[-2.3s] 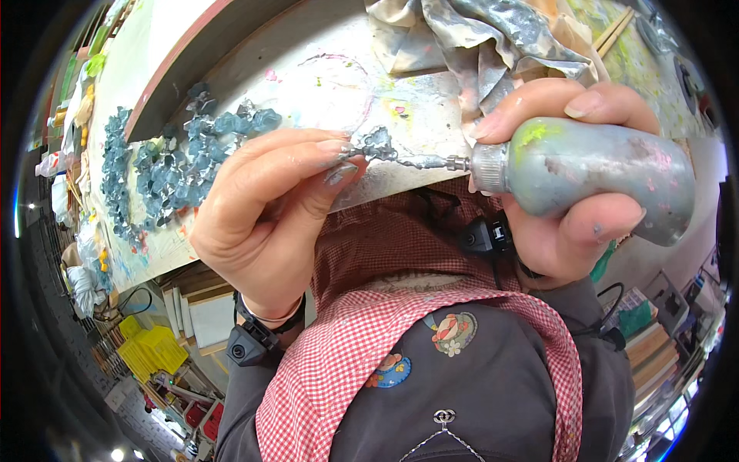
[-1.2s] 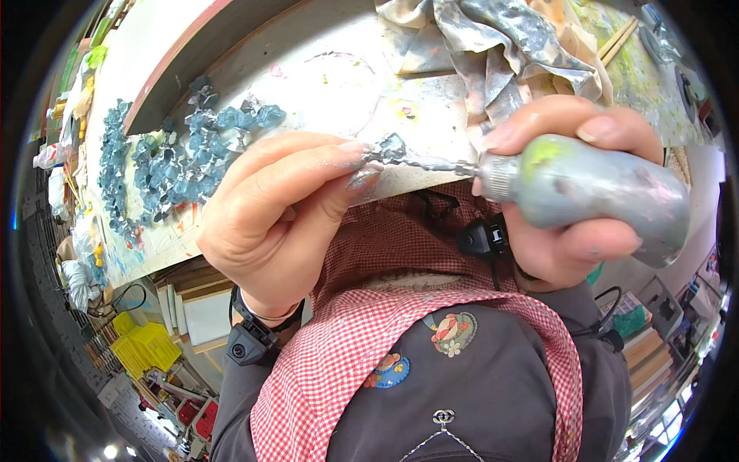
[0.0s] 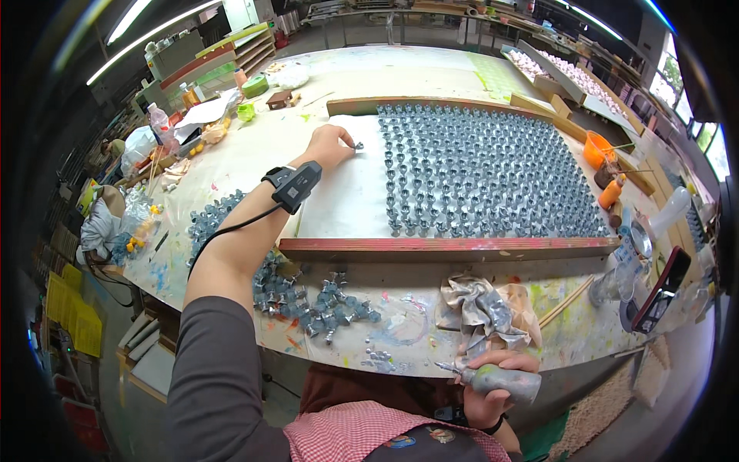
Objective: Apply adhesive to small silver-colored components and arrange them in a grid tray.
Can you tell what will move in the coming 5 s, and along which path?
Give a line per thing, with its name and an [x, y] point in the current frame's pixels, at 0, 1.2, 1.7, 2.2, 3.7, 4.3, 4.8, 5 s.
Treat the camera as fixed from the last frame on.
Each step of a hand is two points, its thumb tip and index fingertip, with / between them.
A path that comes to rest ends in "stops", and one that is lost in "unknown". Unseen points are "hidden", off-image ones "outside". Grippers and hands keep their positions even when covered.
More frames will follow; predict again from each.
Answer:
gray squeeze bottle with metal nozzle: [502, 381] [494, 393] [493, 390] [498, 362] [506, 317] [512, 323] [511, 345] [510, 359]
small silver-blue component: [359, 146] [375, 110] [365, 111] hidden hidden hidden hidden hidden
left hand: [352, 152]/[351, 146] [368, 117]/[366, 114] [348, 119]/[342, 117] [271, 285]/[256, 269] [244, 258]/[241, 259] [275, 289]/[270, 284] [319, 309]/[320, 299] [314, 305]/[317, 292]
right hand: [505, 398]/[510, 360] [486, 403]/[492, 372] [484, 394]/[504, 364] [506, 365]/[510, 332] [508, 306]/[499, 307] [520, 313]/[513, 305] [522, 337]/[515, 323] [527, 357]/[517, 333]

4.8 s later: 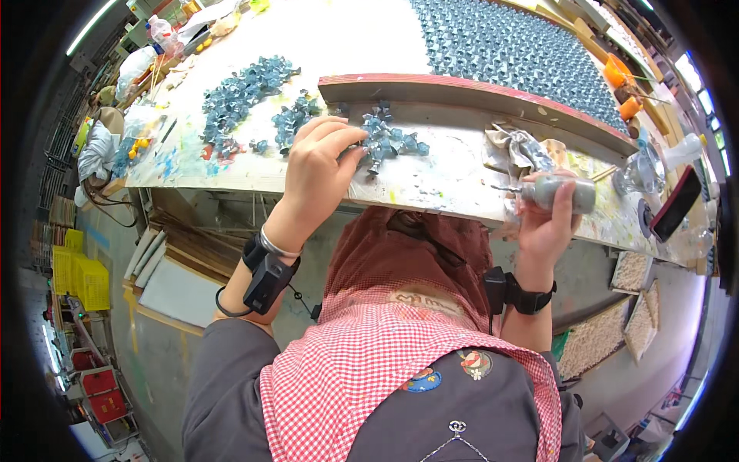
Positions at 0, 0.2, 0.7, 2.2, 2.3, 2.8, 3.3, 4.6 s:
gray squeeze bottle with metal nozzle: [558, 193] [561, 204] [563, 220] [553, 211] [552, 210] [552, 206] [550, 202] [552, 207]
small silver-blue component: hidden [360, 133] [465, 189] [473, 193] stops
left hand: [358, 150]/[362, 137] [354, 143]/[362, 123] [444, 191]/[457, 177] [449, 201]/[466, 187] [449, 202]/[468, 188] [450, 203]/[469, 191] [454, 204]/[469, 193] [452, 197]/[464, 179]
right hand: [570, 182]/[560, 172] [579, 198]/[563, 181] [582, 234]/[567, 191] [579, 227]/[557, 180] [577, 224]/[556, 179] [570, 220]/[552, 176] [566, 216]/[551, 174] [564, 223]/[550, 177]

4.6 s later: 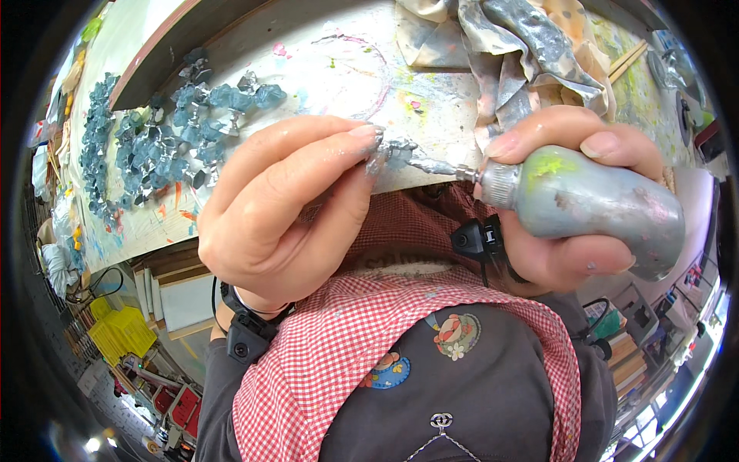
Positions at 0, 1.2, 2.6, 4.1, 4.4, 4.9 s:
gray squeeze bottle with metal nozzle: [589, 201] [578, 171] [597, 191] [583, 155] [608, 192] [583, 177]
left hand: [355, 163]/[355, 135] [360, 162]/[363, 141] [345, 175]/[344, 164] [350, 166]/[359, 140] [342, 162]/[347, 136] [352, 147]/[355, 130]
right hand: [613, 283]/[572, 90] [662, 264]/[597, 92] [644, 263]/[588, 94] [614, 202]/[550, 56] [653, 271]/[631, 121] [643, 241]/[576, 69]

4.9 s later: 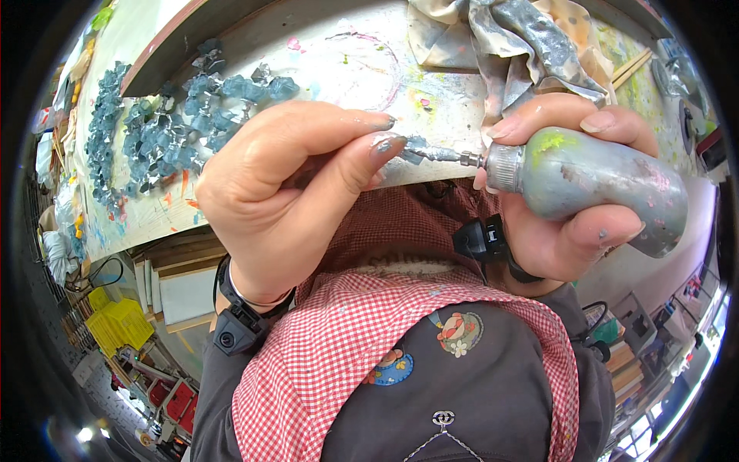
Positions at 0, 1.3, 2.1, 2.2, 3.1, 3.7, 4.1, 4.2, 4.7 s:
gray squeeze bottle with metal nozzle: [591, 179] [590, 198] [588, 194] [587, 195] [592, 204] [598, 205] [592, 174] stops
left hand: [366, 142]/[370, 125] [371, 167]/[369, 140] [382, 179]/[381, 147] [387, 179]/[386, 148] [380, 175]/[372, 145] [365, 144]/[370, 127] [372, 149]/[373, 127] stops
right hand: [648, 242]/[587, 76] [629, 294]/[611, 122] [637, 285]/[622, 119] [631, 276]/[621, 117] [622, 299]/[622, 135] [650, 287]/[633, 138] [646, 263]/[611, 99] [642, 261]/[601, 96] [647, 267]/[615, 98]

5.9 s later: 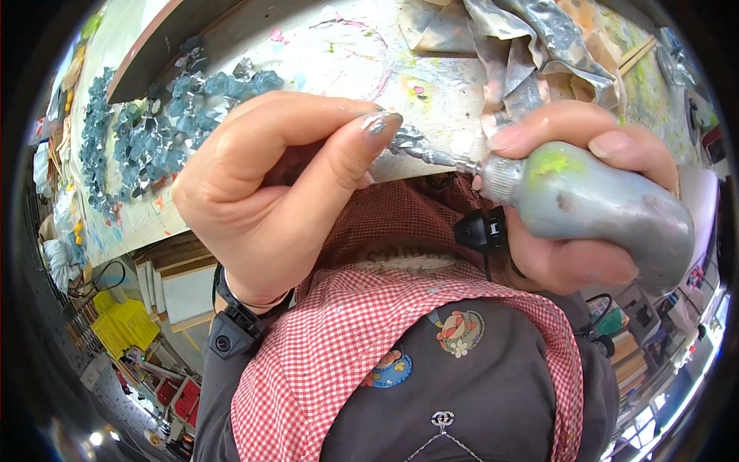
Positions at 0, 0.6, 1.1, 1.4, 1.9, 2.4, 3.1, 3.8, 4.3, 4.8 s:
gray squeeze bottle with metal nozzle: [595, 202] [612, 196] [589, 200] [597, 204] [592, 208] [612, 197] [610, 189] [607, 192] [634, 187] [601, 210]
small silver-blue component: [404, 141] [407, 144] [400, 145] [405, 145] [399, 140] [395, 123] [402, 127] [401, 134] [352, 121] hidden
left hand: [366, 132]/[361, 113] [362, 129]/[359, 116] [365, 128]/[354, 117] [368, 123]/[355, 117] [351, 115]/[345, 112] [329, 135]/[330, 114] [332, 139]/[333, 115] [343, 150]/[331, 120] [320, 144]/[299, 122] unknown
right hand: [643, 294]/[642, 124] [651, 293]/[646, 123] [623, 307]/[632, 129] [635, 306]/[656, 128] [600, 333]/[626, 163] [645, 317]/[643, 128] [621, 299]/[621, 101] [619, 297]/[608, 112] [657, 260]/[625, 104] [617, 254]/[600, 141]

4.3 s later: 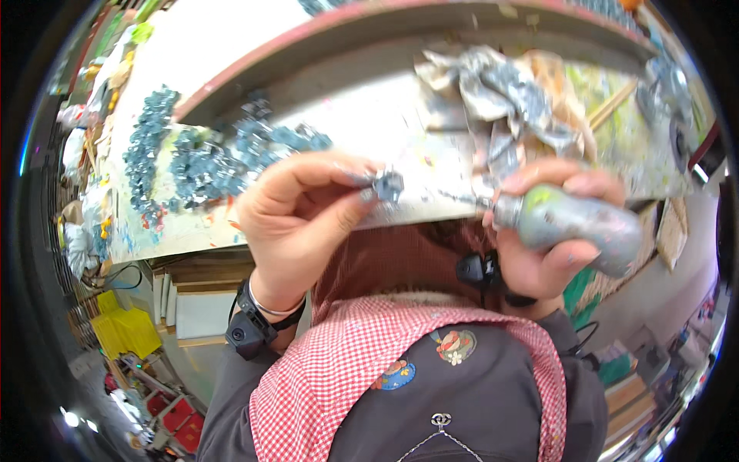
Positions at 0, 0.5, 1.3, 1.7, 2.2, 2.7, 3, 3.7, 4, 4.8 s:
gray squeeze bottle with metal nozzle: [572, 222] [555, 243] [547, 244] [536, 257] [537, 257] [626, 236] [691, 242] [678, 276] [678, 281] [690, 185]
small silver-blue component: [387, 185] outside outside outside outside hidden hidden hidden hidden hidden
clear plastic cup with silver residue: [663, 88] [663, 88] [663, 88] [663, 88] [663, 88] [663, 88] [663, 88] [666, 111] [672, 122] [669, 176]
left hand: [361, 197]/[351, 181] [232, 7]/[234, 1] outside outside outside outside outside [650, 76]/[643, 85] [657, 87]/[650, 96] [664, 147]/[661, 139]
right hand: [588, 267]/[572, 163] [563, 271]/[559, 194] [520, 275]/[556, 202] [529, 254]/[508, 238] [491, 276]/[506, 204] [621, 262]/[621, 193] [695, 246]/[699, 215] [684, 283]/[684, 256] [685, 285]/[684, 258] [677, 183]/[696, 178]

